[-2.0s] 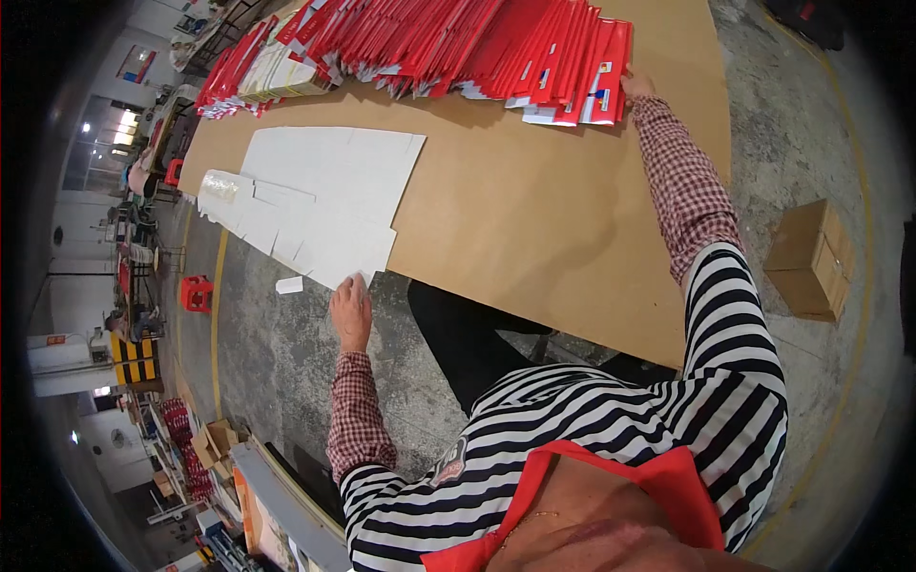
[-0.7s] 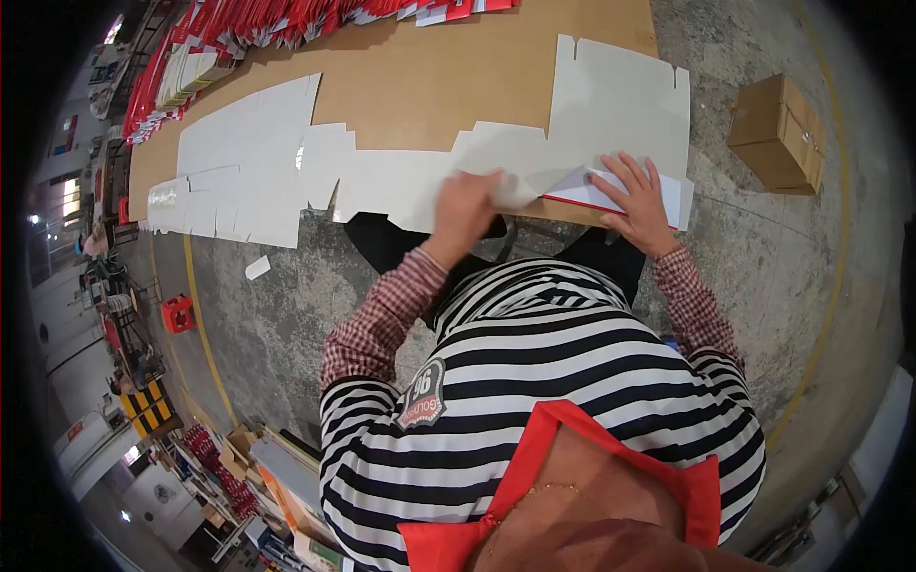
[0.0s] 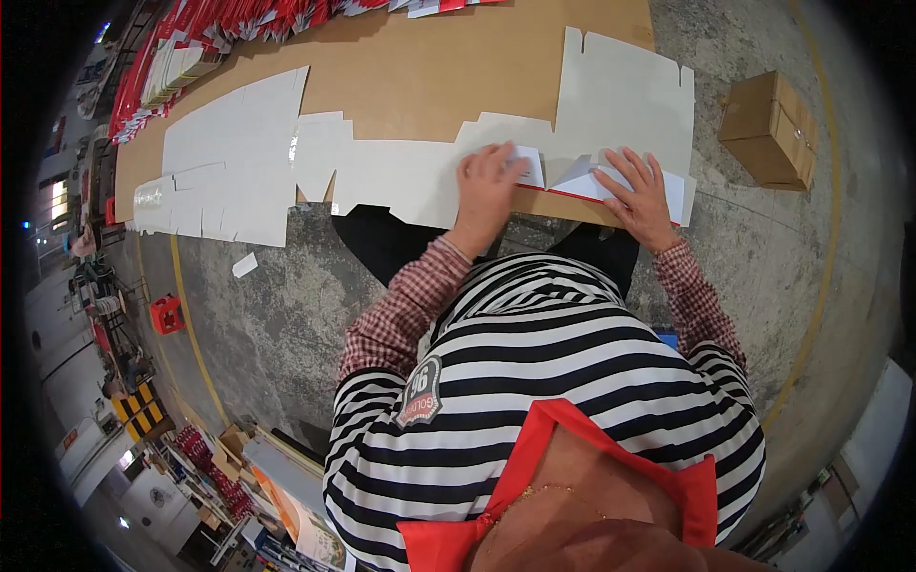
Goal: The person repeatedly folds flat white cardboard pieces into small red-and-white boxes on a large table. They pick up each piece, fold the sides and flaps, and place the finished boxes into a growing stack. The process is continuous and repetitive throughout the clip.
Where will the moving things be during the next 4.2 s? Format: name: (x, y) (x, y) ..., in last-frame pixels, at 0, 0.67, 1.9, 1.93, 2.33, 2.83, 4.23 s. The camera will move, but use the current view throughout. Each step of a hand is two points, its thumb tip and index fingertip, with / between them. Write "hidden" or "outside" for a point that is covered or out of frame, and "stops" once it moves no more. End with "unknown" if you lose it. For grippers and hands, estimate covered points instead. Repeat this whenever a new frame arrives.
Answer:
red-and-white cardboard box blank: (551, 146) (559, 119) (545, 142) (544, 143) (557, 135) (568, 132) outside
left hand: (522, 182)/(522, 160) (548, 255)/(560, 190) (399, 209)/(380, 213) (399, 207)/(383, 210) (518, 217)/(499, 144) (525, 189)/(505, 133) (287, 239)/(266, 226)
right hand: (606, 199)/(597, 171) (589, 182)/(574, 138) (507, 226)/(487, 188) (507, 226)/(487, 188) (546, 209)/(515, 169) (549, 203)/(534, 159) outside

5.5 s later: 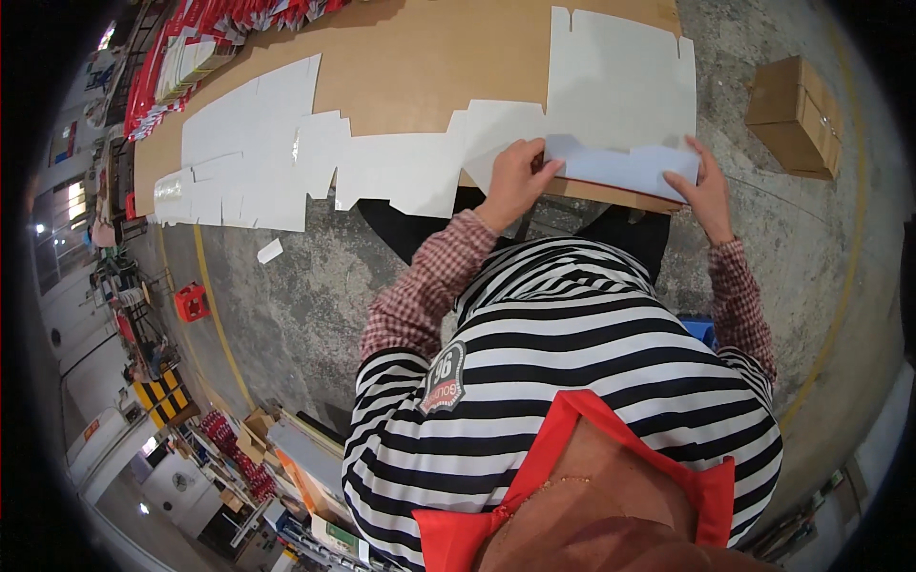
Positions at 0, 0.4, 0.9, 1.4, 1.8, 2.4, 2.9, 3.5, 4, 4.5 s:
red-and-white cardboard box blank: (541, 134) (544, 132) (548, 133) (555, 96) (563, 116) (560, 108) (550, 131) (552, 132) (566, 127) (592, 114)
left hand: (546, 179)/(552, 156) (520, 187)/(511, 149) (573, 221)/(585, 159) (561, 215)/(557, 150) (506, 188)/(522, 155) (462, 161)/(453, 146) (450, 226)/(453, 205) (418, 194)/(413, 190) (440, 164)/(423, 154) (539, 187)/(520, 112)
right hand: (666, 178)/(672, 145) (622, 177)/(611, 149) (698, 180)/(716, 158) (593, 153)/(578, 105) (635, 175)/(603, 137) (604, 175)/(599, 133) (536, 207)/(513, 165) (525, 206)/(504, 177) (534, 206)/(506, 173) (590, 179)/(576, 123)

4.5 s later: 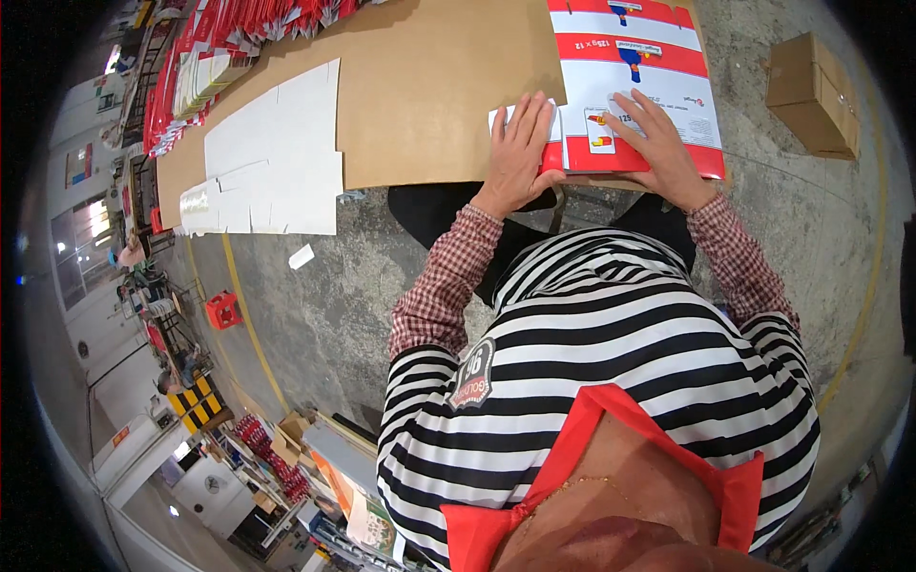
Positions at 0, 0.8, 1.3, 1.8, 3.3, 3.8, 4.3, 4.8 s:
red-and-white cardboard box blank: (624, 103) (624, 94) (666, 43) outside outside stops
red-and-white cardboard box blank: (279, 169) (279, 169) (279, 169) (279, 169) (581, 89) (606, 103) (613, 101) (663, 128)
left hand: (574, 180)/(548, 104) (555, 133)/(562, 99) (587, 138)/(554, 93) (512, 118)/(484, 92) (600, 133)/(597, 120) (590, 189)/(611, 147) (634, 196)/(631, 138) (665, 248)/(688, 162)
right hand: (623, 170)/(606, 114) (678, 139)/(681, 110) (680, 136)/(691, 101) outside (717, 146)/(722, 125) (667, 177)/(656, 139) (664, 172)/(654, 143) (697, 126)/(714, 89)

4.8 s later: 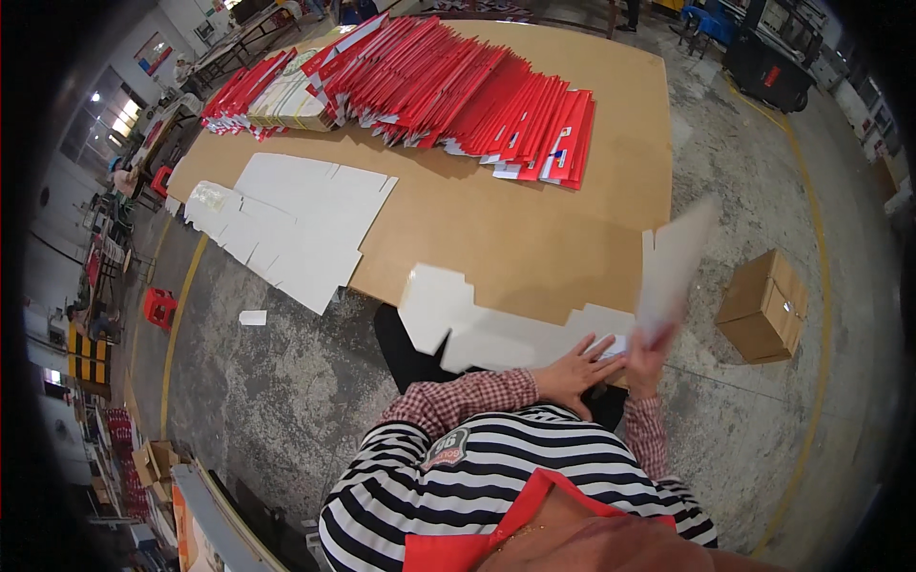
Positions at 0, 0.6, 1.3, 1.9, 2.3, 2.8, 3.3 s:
red-and-white cardboard box blank: (608, 323) (568, 290) (562, 304) (572, 296) (575, 301) (595, 293) (610, 279)
left hand: (587, 423)/(623, 357) (502, 313)/(495, 301) (433, 335)/(398, 306) (522, 359)/(519, 292) (531, 336)/(528, 291) (525, 281)/(527, 256) (479, 290)/(467, 264)
right hand: (637, 331)/(659, 303) (571, 343)/(573, 308) (515, 363)/(506, 330) (556, 346)/(547, 307) (548, 352)/(543, 320) (677, 345)/(672, 332) (659, 324)/(661, 300)

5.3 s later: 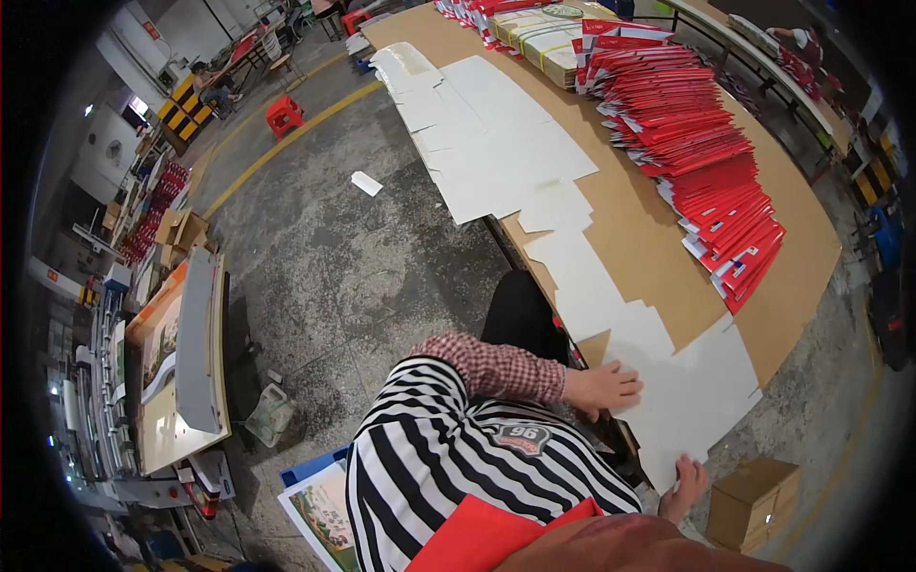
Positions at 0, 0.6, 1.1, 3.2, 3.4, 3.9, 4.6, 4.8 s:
red-and-white cardboard box blank: (651, 357) (660, 377) (660, 380) (677, 382) (681, 382) (685, 387) (723, 398) (737, 386)
left hand: (608, 421)/(639, 407) (623, 417)/(654, 403) (614, 436)/(650, 421) (595, 341)/(600, 320) (612, 389)/(643, 350) (610, 388)/(642, 344) (650, 351)/(666, 331) (654, 380)/(674, 355)
right hand: (673, 472)/(675, 458) (653, 433)/(672, 411) (655, 445)/(679, 426) (594, 401)/(605, 370) (603, 410)/(616, 375) (618, 408)/(648, 374) (682, 457)/(690, 447) (666, 433)/(682, 422)

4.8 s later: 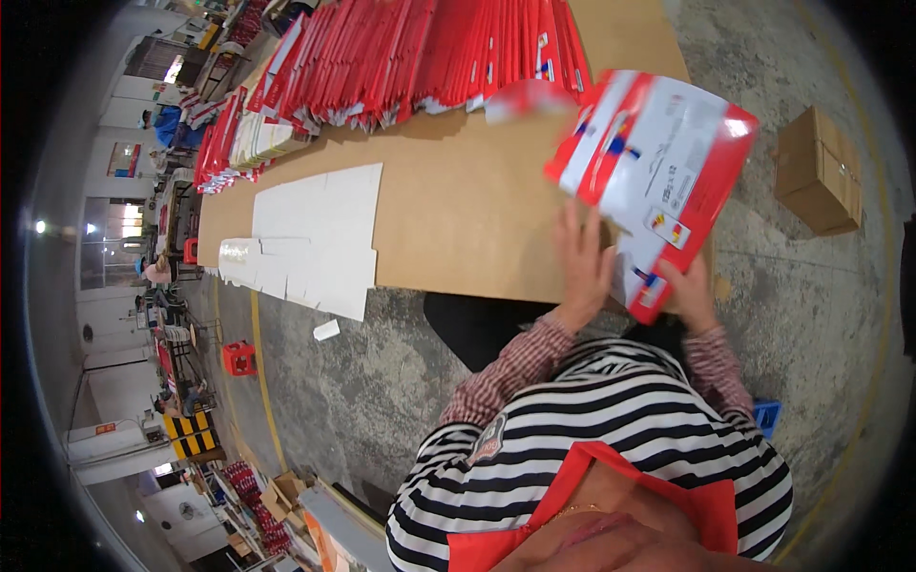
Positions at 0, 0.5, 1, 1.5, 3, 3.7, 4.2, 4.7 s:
red-and-white cardboard box blank: (655, 179) (607, 58) (566, 50) stops
red-and-white cardboard box blank: (318, 250) (318, 250) (319, 247) (343, 245) (609, 237) (607, 229) (641, 234) (619, 223)
left hand: (599, 244)/(586, 209) (498, 237)/(473, 215) (372, 289)/(353, 282) (396, 273)/(392, 272) (634, 276)/(642, 249) (645, 315)/(646, 258) (648, 344)/(668, 281) (563, 268)/(557, 248)
right hand: (664, 264)/(670, 235) (645, 61)/(645, 43) (648, 116)/(643, 114) (584, 219)/(565, 205) (696, 256)/(706, 218) (675, 285)/(679, 252) (674, 260)/(667, 219) (641, 274)/(633, 236)

